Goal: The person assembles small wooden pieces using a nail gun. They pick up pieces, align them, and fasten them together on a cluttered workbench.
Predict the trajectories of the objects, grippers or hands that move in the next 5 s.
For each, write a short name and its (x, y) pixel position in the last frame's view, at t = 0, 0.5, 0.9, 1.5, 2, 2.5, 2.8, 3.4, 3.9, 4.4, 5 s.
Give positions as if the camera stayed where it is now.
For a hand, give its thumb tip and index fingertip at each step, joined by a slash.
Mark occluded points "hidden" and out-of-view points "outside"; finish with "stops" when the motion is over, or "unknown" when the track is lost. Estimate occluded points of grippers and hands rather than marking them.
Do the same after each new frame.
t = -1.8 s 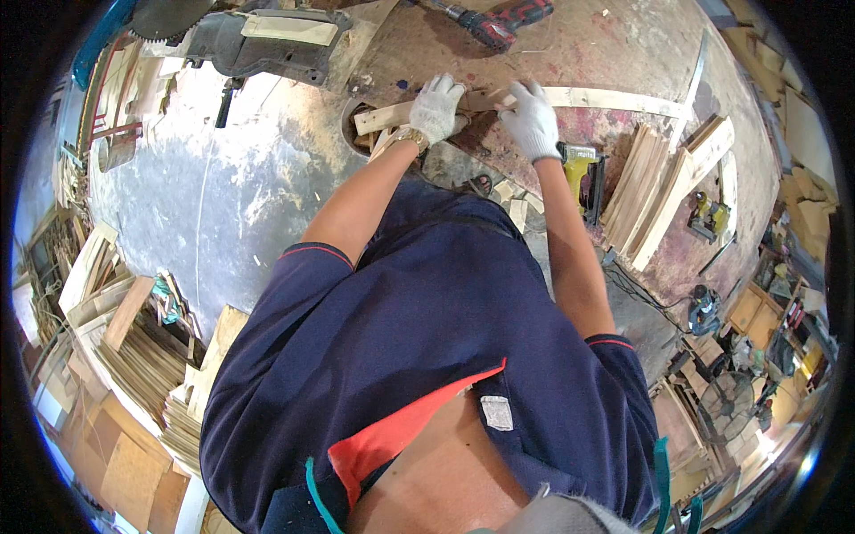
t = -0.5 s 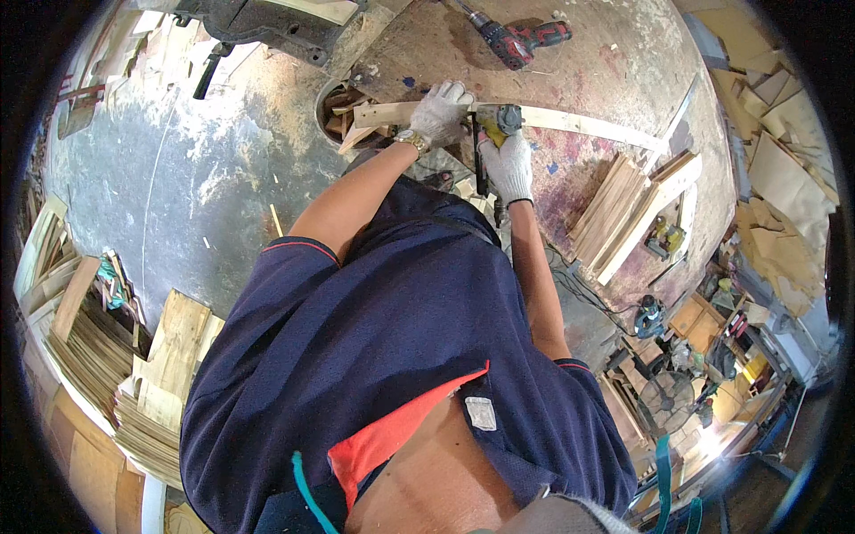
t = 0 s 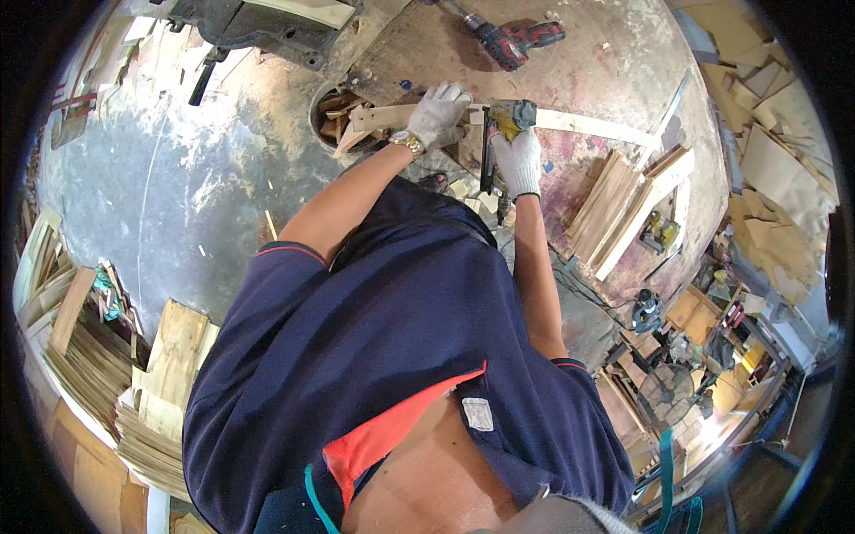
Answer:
yellow pneumatic nail gun: (504, 132) (506, 136) (494, 131) (493, 133) (496, 141) (493, 141) (507, 143) (531, 148) (540, 144) (554, 162) (538, 180)
left hand: (455, 124)/(464, 100) (440, 130)/(451, 106) (443, 128)/(452, 102) (443, 128)/(452, 103) (443, 129)/(454, 103) (443, 124)/(453, 102) (443, 120)/(450, 105) (496, 161)/(492, 135) (499, 163)/(501, 121) (478, 70)/(469, 66) outside
right hand: (491, 133)/(505, 122) (492, 134)/(504, 126) (479, 127)/(493, 124) (480, 134)/(494, 125) (482, 143)/(494, 139) (480, 144)/(492, 137) (493, 141)/(505, 137) (512, 148)/(518, 144) (516, 141)/(529, 134) (540, 171)/(560, 151) (533, 175)/(541, 174)

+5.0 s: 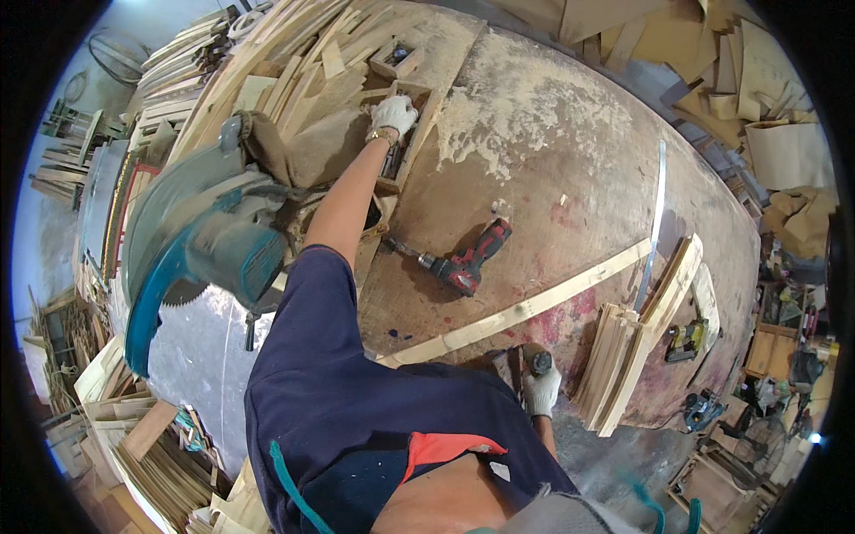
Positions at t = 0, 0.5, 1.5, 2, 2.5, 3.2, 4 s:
yellow pneumatic nail gun: (532, 364) (534, 370) (561, 348) (560, 390) (558, 389) (558, 400) (488, 382)
silver strip of nails: (405, 107) (416, 100) (486, 294) (524, 380) (508, 408) (527, 411) hidden
left hand: (413, 111)/(407, 109) (411, 107)/(405, 107) (478, 302)/(481, 293) (522, 385)/(527, 370) (528, 401)/(520, 391) (532, 406)/(529, 396) (488, 350)/(491, 322)
right hand: (527, 362)/(537, 355) (529, 371)/(536, 361) (550, 345)/(557, 332) (584, 395)/(567, 373) (593, 389)/(577, 369) (584, 401)/(570, 381) (514, 361)/(489, 358)

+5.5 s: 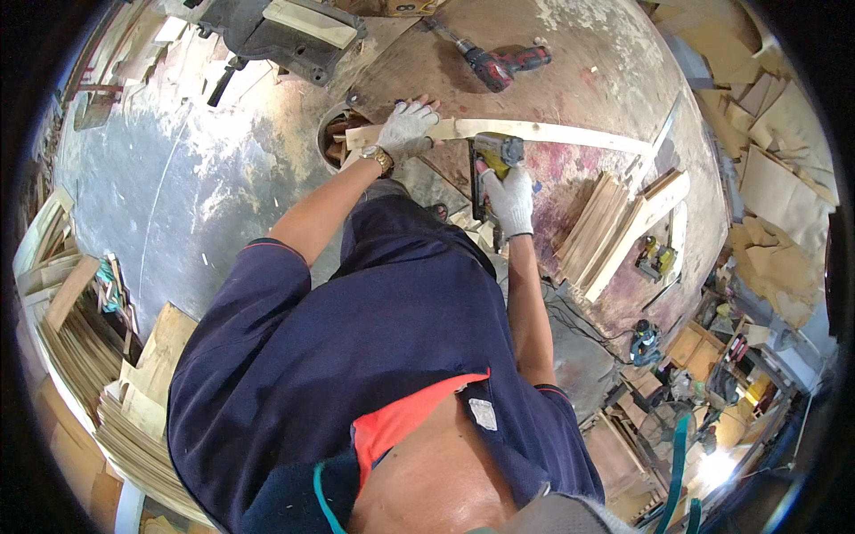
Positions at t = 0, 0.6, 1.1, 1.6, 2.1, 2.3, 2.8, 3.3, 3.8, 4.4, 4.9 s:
yellow pneumatic nail gun: (493, 160) (471, 144) (477, 132) (470, 130) (470, 136) (478, 139) (496, 164) (501, 179) (531, 193) (528, 206) (552, 213)
long pale wooden strip: (568, 133) (568, 133) (568, 133) (568, 133) (568, 133) (568, 133) (563, 128) (569, 122) (553, 126) (656, 163) (656, 163)
short wooden extension piece: (402, 132) (400, 131) (401, 132) (399, 131) (402, 130) (403, 131) (398, 125) (424, 134) (419, 138) (436, 118) (436, 118)
left hand: (437, 141)/(435, 119) (429, 140)/(438, 118) (433, 142)/(441, 117) (431, 139)/(443, 117) (433, 142)/(443, 119) (431, 138)/(440, 118) (427, 128)/(432, 118) (428, 133)/(429, 117) (420, 154)/(416, 128) (365, 13)/(308, 17) (323, 22)/(268, 23)
right hand: (480, 164)/(489, 167) (467, 155)/(484, 144) (473, 142)/(488, 135) (469, 141)/(484, 130) (469, 149)/(481, 141) (475, 153)/(489, 145) (483, 168)/(498, 164) (486, 182)/(501, 177) (518, 192)/(545, 180) (525, 214)/(552, 189) (485, 169)/(495, 150)

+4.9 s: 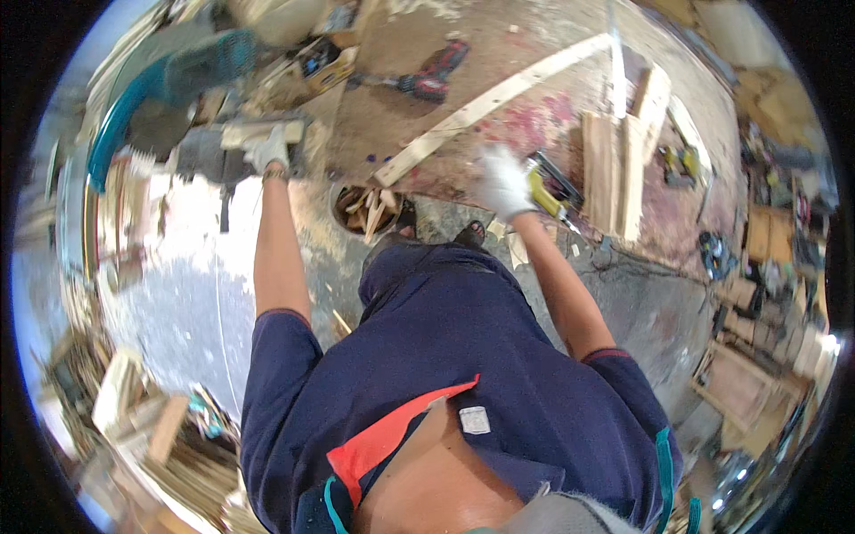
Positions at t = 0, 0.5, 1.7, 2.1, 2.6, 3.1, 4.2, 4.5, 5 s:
long pale wooden strip: (514, 85) (514, 85) (514, 85) (514, 85) (514, 85) (514, 85) (563, 72) stops
short wooden extension piece: (405, 160) (405, 160) (405, 160) (405, 160) (405, 160) (405, 160) (473, 120) stops
short pale wooden block: (254, 138) (251, 149) (455, 175) (405, 154) (470, 162) (451, 150) (405, 172) stops
left hand: (282, 125)/(239, 147) (262, 135)/(239, 151) (435, 199)/(419, 191) (390, 168)/(394, 170) (444, 198)/(423, 168) (425, 177)/(418, 164) (431, 165)/(426, 141) (437, 155)/(433, 135) (437, 152)/(435, 135)
right hand: (479, 179)/(478, 157) (399, 195)/(393, 174) (451, 226)/(446, 218) (503, 187)/(507, 183) (506, 150)/(511, 150) (488, 195)/(488, 187) (461, 147)/(452, 126) stops

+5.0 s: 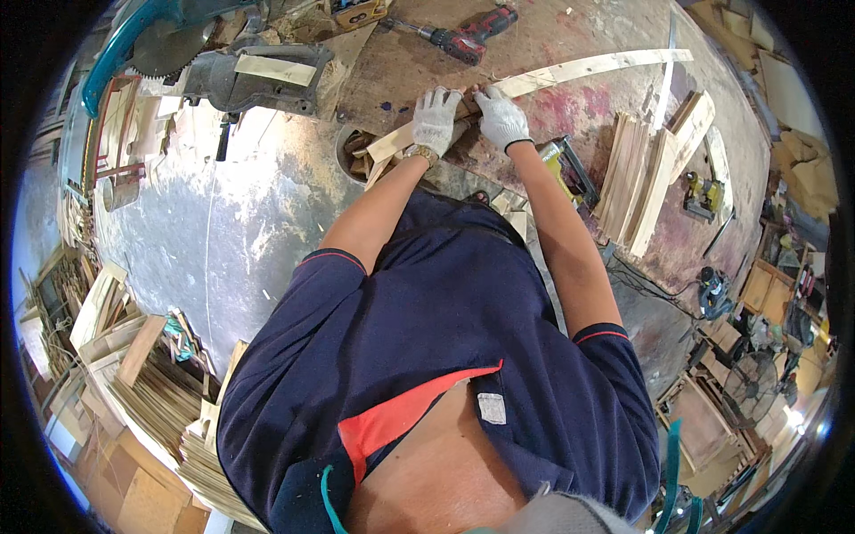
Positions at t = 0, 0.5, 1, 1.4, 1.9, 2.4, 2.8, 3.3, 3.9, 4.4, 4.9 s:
short pale wooden block: (413, 132) (411, 131) (412, 131) (411, 112) (404, 115) (408, 120) (415, 129) (413, 135) (383, 104) stops
short pale wooden block: (275, 69) (275, 69) (275, 69) (275, 69) (275, 69) (275, 69) (275, 69) (275, 69) (275, 69) (284, 76) (419, 141)
left hand: (455, 112)/(457, 94) (452, 106)/(454, 93) (456, 117)/(455, 93) (355, 81)/(355, 90) (345, 101)/(352, 103) (396, 111)/(372, 99) (451, 129)/(450, 105) (458, 126)/(452, 99) (349, 64)/(304, 67) (330, 88)/(286, 84) (421, 163)/(423, 121)
right hand: (486, 112)/(475, 92) (486, 114)/(474, 87) (492, 114)/(479, 90) (501, 126)/(490, 104) (499, 126)/(489, 103) (498, 126)/(490, 105) (492, 124)/(486, 102) (483, 116)/(479, 92) (480, 121)/(482, 87) (483, 132)/(489, 101) (489, 131)/(488, 106)

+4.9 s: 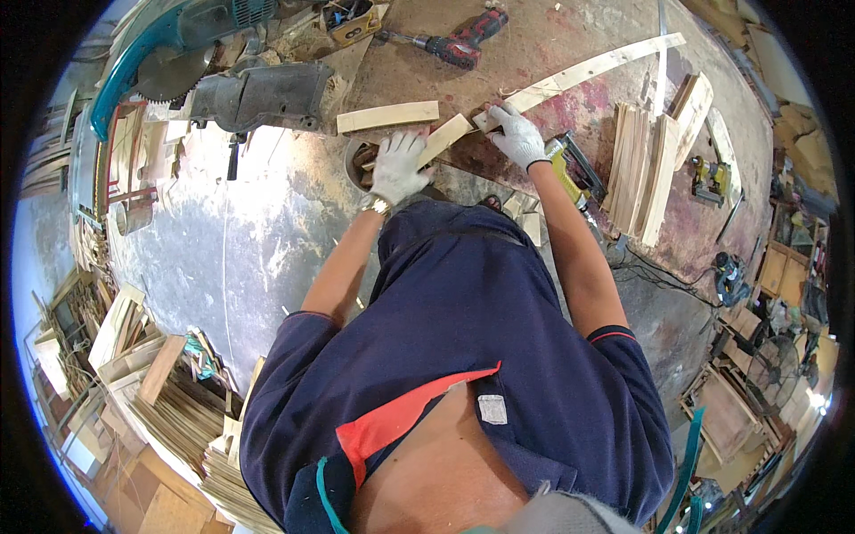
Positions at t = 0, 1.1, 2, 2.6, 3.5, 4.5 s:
long pale wooden strip: (598, 64) (620, 66) (620, 22) (451, 104) (574, 79) (578, 78)
short wooden extension piece: (506, 108) (515, 129) (507, 124) (611, 67) (667, 53) (670, 55)
short pale wooden block: (425, 150) (420, 149) (355, 153) (360, 204) (404, 158) (430, 147)
left hand: (429, 171)/(427, 130) (427, 152)/(422, 130) (358, 128)/(350, 122) (364, 211)/(349, 206) (433, 156)/(436, 137) (467, 138)/(466, 114)
right hand: (493, 134)/(489, 109) (518, 99)/(536, 86) (563, 32)/(566, 20) (535, 84)/(531, 70) (496, 127)/(483, 109) (497, 130)/(484, 111)

